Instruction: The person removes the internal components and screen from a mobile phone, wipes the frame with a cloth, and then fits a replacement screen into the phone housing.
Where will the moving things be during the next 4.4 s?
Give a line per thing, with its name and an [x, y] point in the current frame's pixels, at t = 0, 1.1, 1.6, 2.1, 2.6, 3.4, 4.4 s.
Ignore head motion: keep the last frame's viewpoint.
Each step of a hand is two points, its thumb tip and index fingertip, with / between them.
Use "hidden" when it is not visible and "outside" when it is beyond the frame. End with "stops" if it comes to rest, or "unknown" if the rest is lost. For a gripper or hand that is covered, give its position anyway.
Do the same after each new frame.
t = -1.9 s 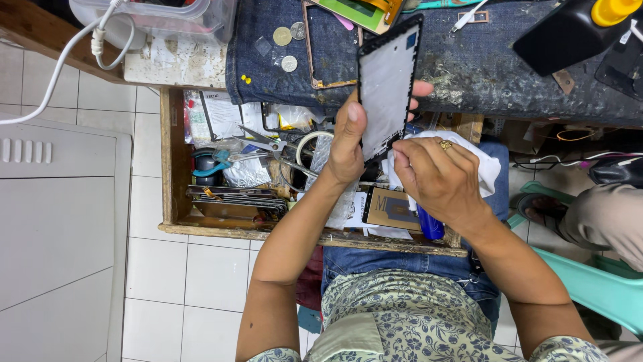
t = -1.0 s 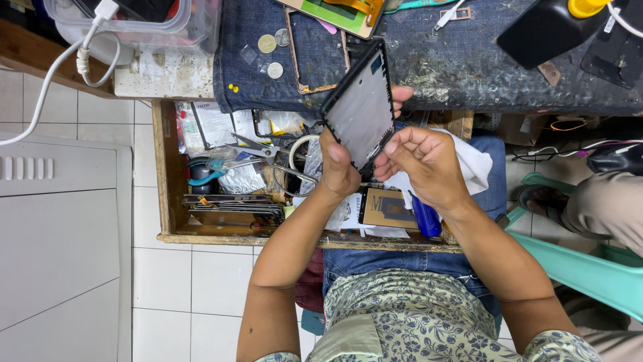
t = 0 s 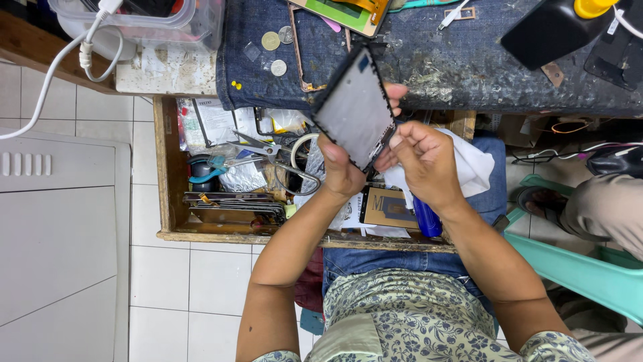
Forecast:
black phone housing with battery and circuit board: [356, 112] [350, 112] [343, 112] [345, 111] [329, 101] [349, 110] [329, 115]
left hand: [324, 150]/[381, 91] [320, 156]/[376, 94] [308, 154]/[369, 92] [313, 155]/[369, 87] [290, 139]/[350, 81] [322, 156]/[373, 91] [303, 166]/[353, 89]
right hand: [392, 136]/[385, 144] [397, 134]/[391, 128] [394, 136]/[390, 131] [398, 136]/[394, 129] [409, 131]/[399, 131] [398, 129]/[398, 137] [368, 156]/[381, 116]

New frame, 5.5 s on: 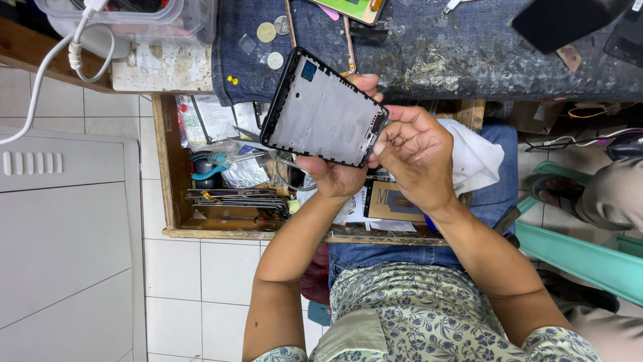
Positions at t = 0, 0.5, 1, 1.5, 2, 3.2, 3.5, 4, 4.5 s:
right hand: [377, 143]/[382, 115] [376, 148]/[382, 114] [387, 132]/[385, 114] [388, 137]/[389, 116] [383, 142]/[387, 118] [382, 141]/[387, 116] [381, 145]/[386, 116] [390, 134]/[389, 116] [387, 131]/[385, 112]

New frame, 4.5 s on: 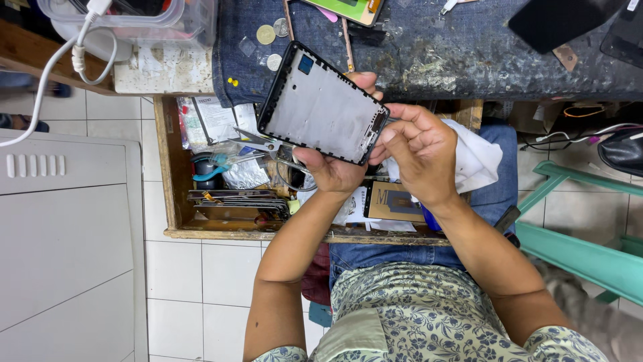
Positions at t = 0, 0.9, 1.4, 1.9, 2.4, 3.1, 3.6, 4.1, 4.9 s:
black phone housing with battery and circuit board: [323, 107] [328, 106] [312, 100] [316, 119] [317, 121] [318, 122] [321, 135] stops
left hand: [293, 159]/[347, 83] [295, 153]/[351, 84] [275, 144]/[333, 73] [290, 172]/[333, 87] [291, 174]/[335, 89] [296, 182]/[336, 92] [303, 192]/[342, 99] [303, 192]/[344, 99] [301, 185]/[344, 98]
right hand: [385, 130]/[382, 111] [397, 115]/[389, 111] [371, 156]/[387, 102] [367, 159]/[380, 108] [370, 154]/[379, 107] [369, 163]/[379, 108] [369, 160]/[378, 110] [370, 165]/[380, 112] [376, 155]/[382, 112]

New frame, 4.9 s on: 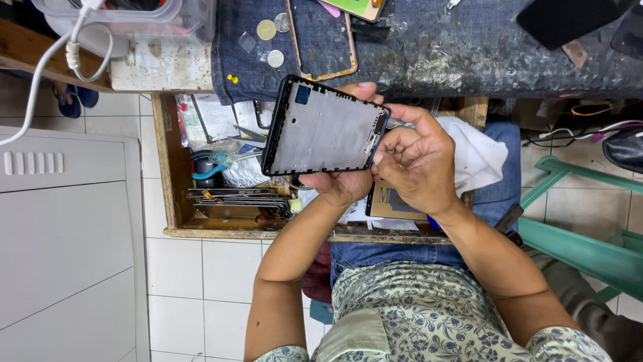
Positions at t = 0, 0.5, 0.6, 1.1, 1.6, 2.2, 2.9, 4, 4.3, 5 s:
black phone housing with battery and circuit board: [325, 129] [323, 125] [323, 124] [325, 121] [317, 108] [307, 89] [338, 165] [325, 85] [332, 86] [332, 83]
left hand: [303, 185]/[348, 96] [300, 182]/[341, 93] [301, 181]/[342, 92] [299, 177]/[347, 94] [276, 156]/[340, 82] [264, 128]/[333, 71] [327, 213]/[373, 111] [284, 114]/[347, 66] [293, 109]/[358, 69] [293, 104]/[354, 67]
right hand: [379, 155]/[386, 111] [375, 157]/[385, 110] [377, 152]/[386, 111] [383, 144]/[390, 113] [403, 121]/[386, 119] [378, 165]/[376, 153] [373, 171]/[369, 174] [366, 172]/[376, 160] [365, 169]/[377, 164] [373, 165]/[369, 169]

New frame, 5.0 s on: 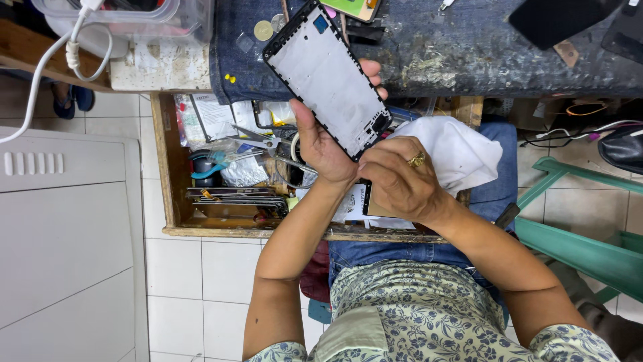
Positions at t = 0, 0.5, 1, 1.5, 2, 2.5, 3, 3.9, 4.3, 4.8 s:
black phone housing with battery and circuit board: [328, 80] [324, 83] [313, 158] [327, 197] [327, 197] [326, 200] [331, 198] [310, 178] [323, 191] [380, 226]
left hand: [288, 102]/[349, 65] [291, 123]/[343, 70] [297, 209]/[345, 105] [303, 244]/[346, 143] [306, 246]/[343, 147] [303, 245]/[339, 148] [311, 247]/[346, 146] [298, 231]/[336, 126] [304, 239]/[349, 134] [368, 248]/[394, 168]
right hand: [370, 162]/[365, 166] [366, 162]/[373, 160] [369, 177]/[365, 172] [367, 179]/[368, 179] [369, 180]/[367, 180] [368, 181]/[370, 184] [370, 179]/[370, 182] [372, 184]/[369, 183] [374, 183]/[372, 185] [378, 179]/[367, 175]

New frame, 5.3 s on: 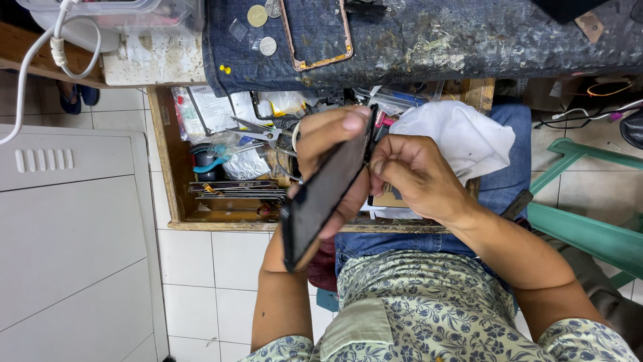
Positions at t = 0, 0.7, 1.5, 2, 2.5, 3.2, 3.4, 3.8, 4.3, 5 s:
black phone housing with battery and circuit board: [328, 187] [297, 95] [386, 53] [398, 52] [384, 71] [386, 77] [383, 76] [377, 77] [370, 76] [225, 62]
left hand: [317, 237]/[342, 126] [250, 137]/[312, 67] [400, 97]/[342, 35] [347, 81]/[346, 47] [353, 82]/[353, 56] [353, 92]/[354, 75] [350, 88]/[352, 71] [345, 87]/[349, 70] [339, 88]/[342, 68] [215, 54]/[210, 22]
right hand: [378, 164]/[375, 174] [391, 150]/[392, 119] [404, 121]/[393, 98] [422, 104]/[399, 90] [423, 113]/[392, 93] [425, 123]/[395, 101] [423, 122]/[393, 100] [399, 148]/[389, 96] [378, 163]/[390, 88] outside

